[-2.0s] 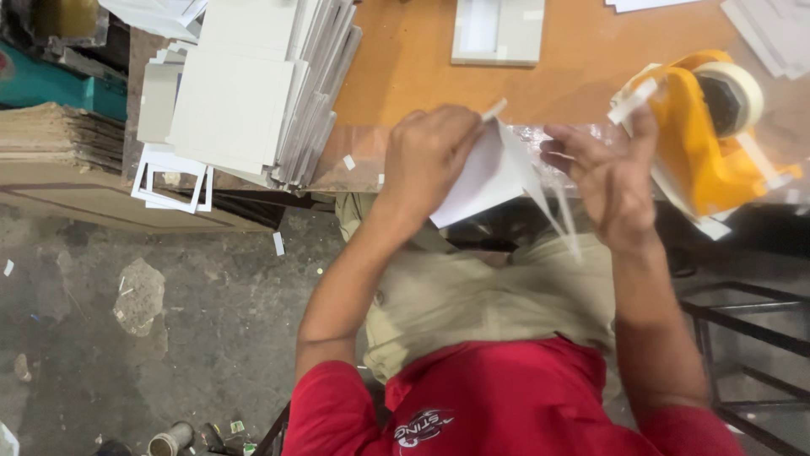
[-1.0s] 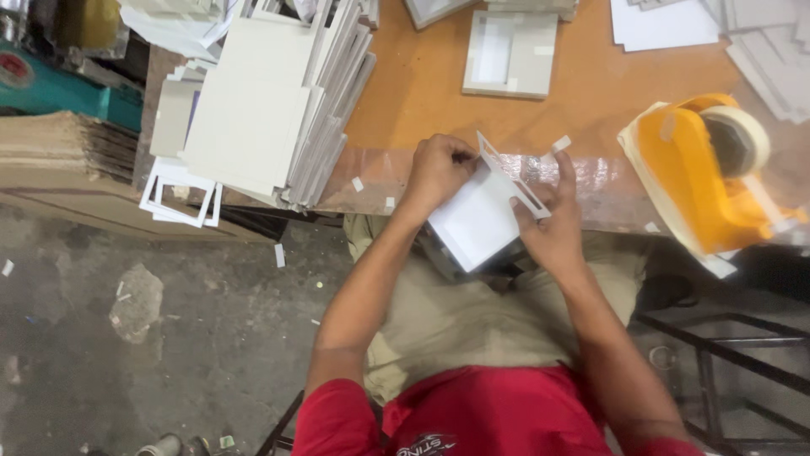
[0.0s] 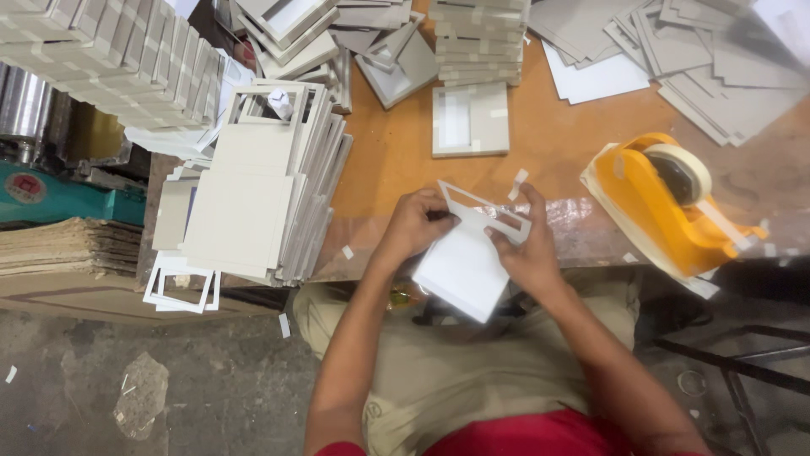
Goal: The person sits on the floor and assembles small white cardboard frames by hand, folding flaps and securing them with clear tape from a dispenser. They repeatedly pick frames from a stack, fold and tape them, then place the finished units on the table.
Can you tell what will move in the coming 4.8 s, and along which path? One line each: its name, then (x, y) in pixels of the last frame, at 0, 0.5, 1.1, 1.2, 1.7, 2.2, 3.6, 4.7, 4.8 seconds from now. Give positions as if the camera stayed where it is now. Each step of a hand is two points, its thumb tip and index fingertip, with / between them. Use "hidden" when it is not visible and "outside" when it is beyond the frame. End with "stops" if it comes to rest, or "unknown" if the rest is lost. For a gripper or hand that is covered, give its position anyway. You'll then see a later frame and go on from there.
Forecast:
white cardboard box frame with window: (468, 257) (481, 246) (491, 246) (491, 246) (491, 246) (495, 245) (479, 245) (456, 249) (462, 255)
small piece of tape: (518, 184) (517, 169) (529, 170) (527, 170) (553, 186) (535, 190) (528, 197) (533, 217) (536, 218)
left hand: (453, 222)/(456, 208) (454, 217)/(450, 210) (460, 223)/(451, 213) (460, 223)/(451, 213) (459, 224)/(444, 222) (459, 226)/(449, 220) (452, 215)/(442, 209) (437, 207)/(434, 196) (438, 216)/(434, 204)
right hand: (489, 233)/(522, 186) (488, 220)/(519, 171) (495, 217)/(529, 171) (496, 219)/(528, 172) (551, 199)/(551, 194) (532, 203)/(535, 197) (530, 208)/(552, 190) (554, 215)/(541, 192) (556, 215)/(543, 188)

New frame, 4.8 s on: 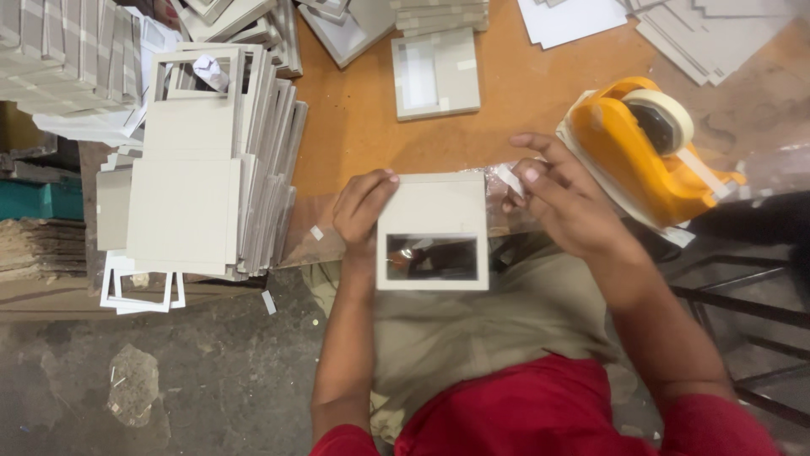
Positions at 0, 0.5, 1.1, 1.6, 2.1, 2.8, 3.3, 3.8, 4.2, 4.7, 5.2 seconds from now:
white cardboard box frame with window: (433, 231) (439, 249) (433, 255) (436, 254) (432, 253) (427, 250) (444, 223) (442, 203) (447, 207) (446, 208) (455, 213)
small piece of tape: (509, 179) (488, 182) (474, 195) (473, 195) (470, 192) (465, 191) (469, 158) hidden hidden hidden hidden
left hand: (402, 190)/(395, 178) (394, 221)/(391, 207) (389, 221)/(389, 212) (392, 219)/(391, 210) (393, 217)/(389, 207) (391, 221)/(384, 205) (389, 199)/(389, 187) (410, 199)/(397, 184) (370, 178)/(397, 173) (442, 170)/(450, 170) (436, 170)/(458, 161)
right hand: (529, 173)/(513, 143) (504, 182)/(495, 142) (480, 194)/(460, 153) (480, 192)/(461, 148) (476, 189)/(456, 145) (467, 183)/(463, 143) (527, 73)/(504, 91) (468, 173)/(482, 132) (470, 172)/(487, 133) (467, 173)/(483, 147) (466, 169)/(482, 146)

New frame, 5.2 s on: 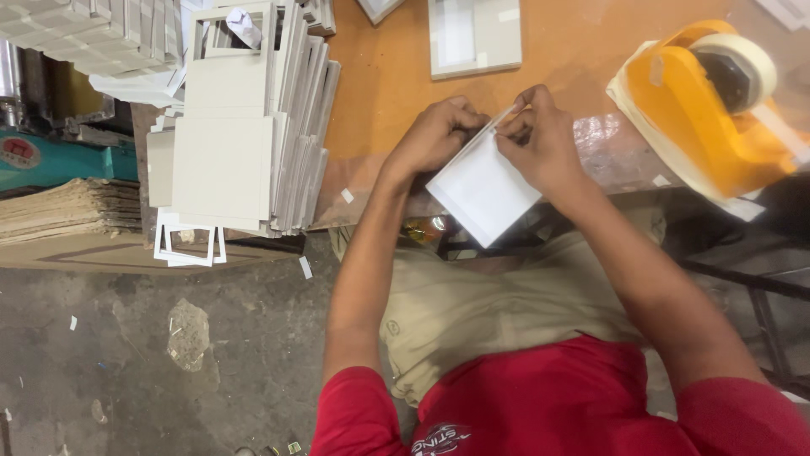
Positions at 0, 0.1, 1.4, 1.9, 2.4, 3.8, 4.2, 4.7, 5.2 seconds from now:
white cardboard box frame with window: (485, 181) (485, 181) (473, 178) (475, 170) (470, 169) (473, 152) (468, 151) (457, 142) (454, 132)
left hand: (467, 134)/(491, 125) (467, 136)/(493, 124) (460, 92)/(467, 87) (453, 87)/(460, 88) (497, 216)/(484, 198) (495, 197)/(486, 185) (469, 200)/(475, 185) (463, 193)/(463, 175) (465, 183)/(469, 163)
right hand: (499, 134)/(518, 109) (500, 133)/(520, 111) (496, 148)/(500, 103) (507, 134)/(516, 110) (551, 114)/(560, 107) (534, 117)/(540, 115) (529, 117)/(536, 115) (507, 117)/(515, 111) (725, 135)/(733, 134)

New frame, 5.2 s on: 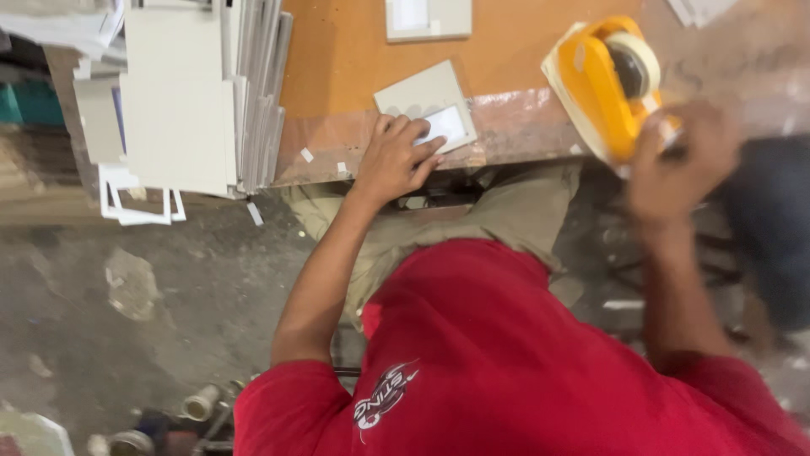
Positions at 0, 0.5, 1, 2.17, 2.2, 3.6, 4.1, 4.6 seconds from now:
small piece of tape: hidden hidden hidden (593, 211) (576, 207) (453, 136) stops
left hand: (437, 160)/(440, 141) (444, 157)/(448, 138) (442, 154)/(446, 137) (441, 154)/(442, 142) (441, 153)/(441, 142) (444, 145)/(443, 134) stops
right hand: (649, 125)/(655, 125) (676, 101)/(677, 102) (685, 115)/(678, 119) (595, 209)/(615, 179) (577, 207)/(597, 176) (458, 131)/(483, 95) (458, 126)/(483, 99) (458, 131)/(478, 106)

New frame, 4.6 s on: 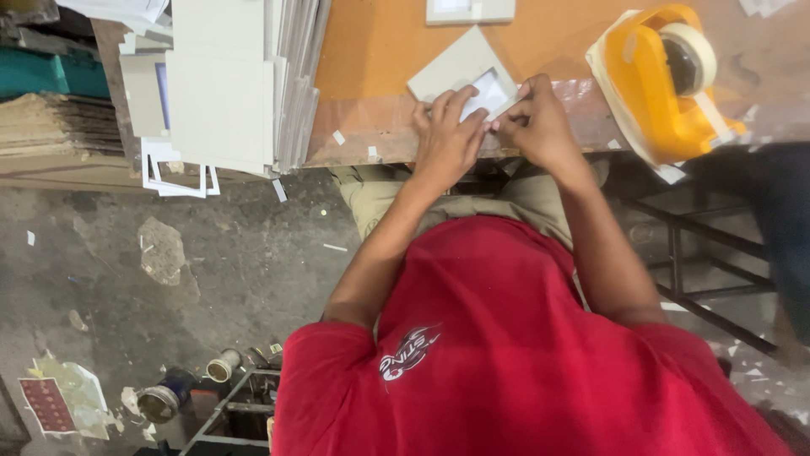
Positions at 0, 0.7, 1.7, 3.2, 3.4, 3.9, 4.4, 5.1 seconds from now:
white cardboard box frame with window: (463, 81) (465, 84) (476, 133) (453, 94) (458, 92) (466, 90) (436, 90) (436, 87)
small piece of tape: hidden hidden hidden hidden hidden (738, 150) (539, 145) (468, 108)
left hand: (484, 129)/(485, 113) (476, 131)/(463, 45) (491, 205)/(454, 111) (460, 154)/(441, 98) (463, 148)/(439, 91) (463, 138)/(438, 92) (464, 130)/(419, 65) (464, 133)/(421, 78)
right hand: (498, 119)/(521, 94) (498, 116)/(516, 95) (499, 176)/(547, 133) (755, 137)/(752, 152) (761, 149)/(759, 161) (753, 147)/(754, 156) (548, 157)/(547, 151) (470, 107)/(471, 116)

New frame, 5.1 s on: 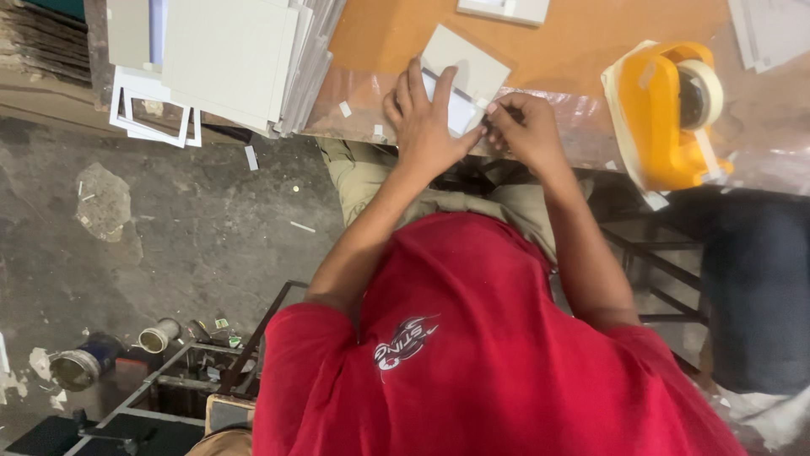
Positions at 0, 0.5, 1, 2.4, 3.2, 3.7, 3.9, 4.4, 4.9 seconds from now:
white cardboard box frame with window: (461, 80) (460, 80) (460, 81) (451, 70) (453, 71) (463, 66) (461, 69) (454, 85) (517, 111)
small piece of tape: (487, 108) (486, 104) (491, 101) (481, 99) (480, 105) (482, 103) (484, 102) (485, 117) (522, 161)
left hand: (478, 132)/(448, 67) (478, 131)/(448, 73) (475, 134)/(449, 75) (482, 113)/(480, 103) (478, 117)/(471, 104) (479, 116)/(450, 29) (486, 112)/(441, 34) (486, 130)/(419, 67) (517, 181)/(465, 69)
right hand: (490, 107)/(488, 117) (490, 104)/(493, 117) (494, 102)/(492, 112) (489, 97)/(483, 114) (488, 99)/(488, 109) (490, 101)/(490, 111) (491, 100)/(488, 112) (499, 120)/(493, 119) (535, 159)/(509, 94)

